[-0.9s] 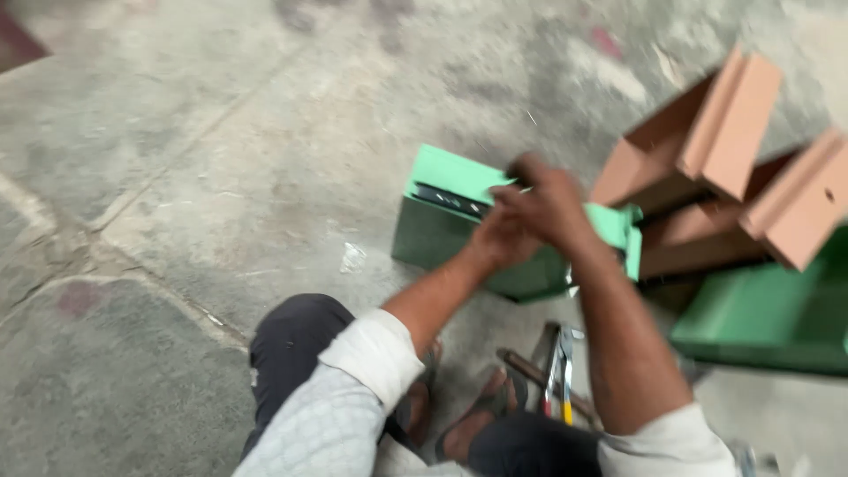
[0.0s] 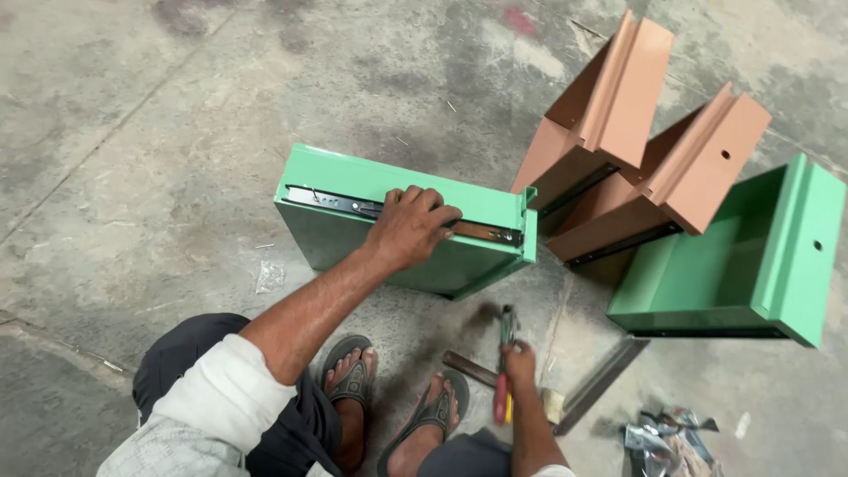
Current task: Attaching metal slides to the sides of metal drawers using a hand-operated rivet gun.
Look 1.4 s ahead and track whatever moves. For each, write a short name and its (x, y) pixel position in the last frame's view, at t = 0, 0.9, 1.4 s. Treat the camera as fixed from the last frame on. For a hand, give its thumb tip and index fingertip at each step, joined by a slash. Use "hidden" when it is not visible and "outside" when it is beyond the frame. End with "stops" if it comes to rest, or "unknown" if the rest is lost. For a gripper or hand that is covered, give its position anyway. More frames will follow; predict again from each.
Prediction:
hand rivet gun with red and yellow handles: (506, 358) (566, 271) (558, 270)
left hand: (449, 237)/(456, 214) (479, 235)/(491, 232) (475, 235)/(489, 233)
right hand: (503, 352)/(517, 344) (557, 262)/(568, 262) (549, 261)/(562, 263)

